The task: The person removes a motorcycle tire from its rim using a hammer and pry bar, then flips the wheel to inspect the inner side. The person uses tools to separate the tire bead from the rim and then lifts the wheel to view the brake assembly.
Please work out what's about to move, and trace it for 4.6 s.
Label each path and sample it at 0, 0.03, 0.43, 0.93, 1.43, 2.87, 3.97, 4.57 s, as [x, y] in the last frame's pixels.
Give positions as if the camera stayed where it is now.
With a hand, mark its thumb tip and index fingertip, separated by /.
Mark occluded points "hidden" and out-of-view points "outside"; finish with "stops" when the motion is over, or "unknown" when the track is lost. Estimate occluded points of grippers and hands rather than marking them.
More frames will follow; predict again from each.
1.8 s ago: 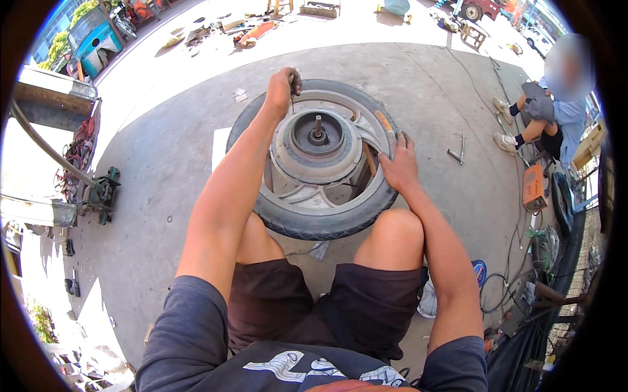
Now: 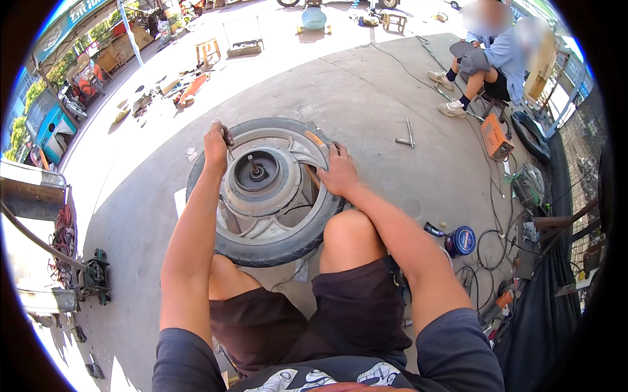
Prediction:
right hand: [319, 170]/[332, 144] [319, 170]/[332, 144] [315, 171]/[330, 145] [312, 172]/[327, 145] [317, 170]/[331, 144] [248, 177]/[244, 134] [275, 139]/[277, 132] [320, 148]/[340, 140]

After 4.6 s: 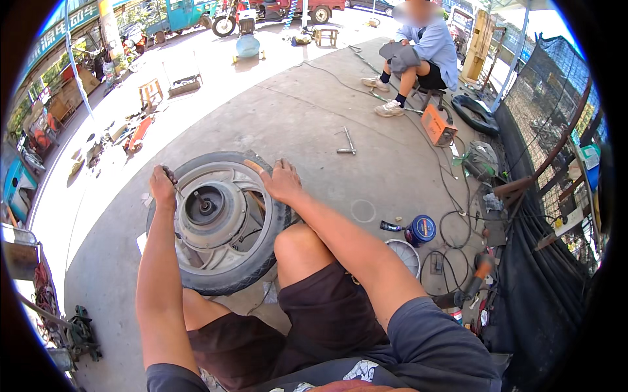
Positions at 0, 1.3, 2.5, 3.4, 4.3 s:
right hand: [262, 172]/[280, 161] [255, 198]/[261, 172] unknown

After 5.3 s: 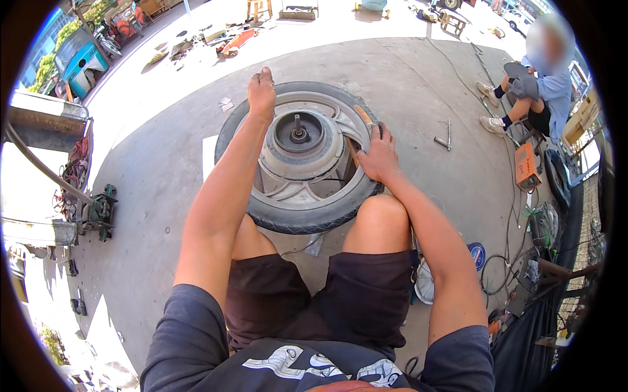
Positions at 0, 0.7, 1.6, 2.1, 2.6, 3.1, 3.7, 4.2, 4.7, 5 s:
dark-handled screwdriver: [267, 93] [291, 85] [295, 91] [298, 89] [302, 84] [297, 90] [298, 82] [299, 88] stops
left hand: [264, 67]/[272, 79] [284, 58]/[291, 67] [289, 64]/[294, 74] [297, 62]/[301, 74] [295, 63]/[301, 75] [300, 61]/[295, 73] [290, 62]/[296, 73] [298, 62]/[298, 73] [294, 65]/[299, 76] [295, 59]/[300, 70]

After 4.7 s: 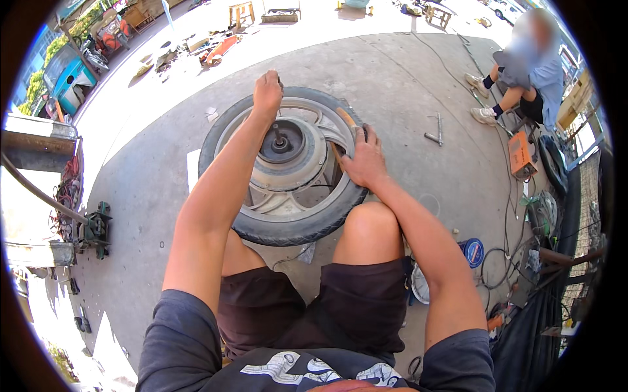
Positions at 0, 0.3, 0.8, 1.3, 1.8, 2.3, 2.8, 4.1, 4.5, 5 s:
dark-handled screwdriver: [279, 92] [279, 94] [311, 98] [307, 98] [305, 95] [311, 94] [313, 93] [313, 93] [307, 92] [319, 111]
left hand: [274, 71]/[279, 83] [274, 66]/[279, 76] [308, 74]/[311, 84] [304, 75]/[307, 86] [300, 67]/[309, 83] [306, 68]/[313, 86] [313, 70]/[315, 84] [309, 73]/[316, 88] [302, 66]/[310, 82] [313, 81]/[319, 98]

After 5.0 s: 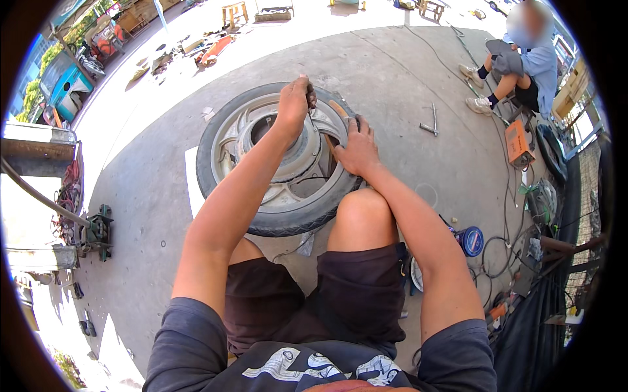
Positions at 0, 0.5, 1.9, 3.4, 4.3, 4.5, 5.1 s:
dark-handled screwdriver: [310, 104] [314, 107] [323, 105] stops
left hand: [303, 75]/[310, 91] [309, 79]/[316, 95] [318, 83]/[322, 101] [315, 83]/[317, 101] [318, 83]/[320, 101] [316, 85]/[319, 102] [323, 86]/[325, 98]

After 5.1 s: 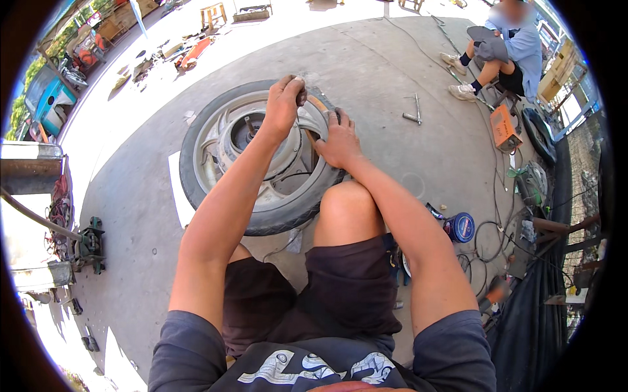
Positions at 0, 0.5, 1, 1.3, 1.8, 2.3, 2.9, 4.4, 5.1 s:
dark-handled screwdriver: [299, 104] [292, 127] [295, 128] [300, 126] [304, 126] [304, 123] [298, 122] [172, 248] hidden
left hand: [300, 81]/[303, 93] [293, 101]/[294, 113] [298, 107]/[298, 121] [301, 107]/[303, 123] [303, 104]/[305, 124] [306, 100]/[303, 124] [304, 103]/[305, 116] [158, 221]/[166, 229] [225, 284]/[234, 287]

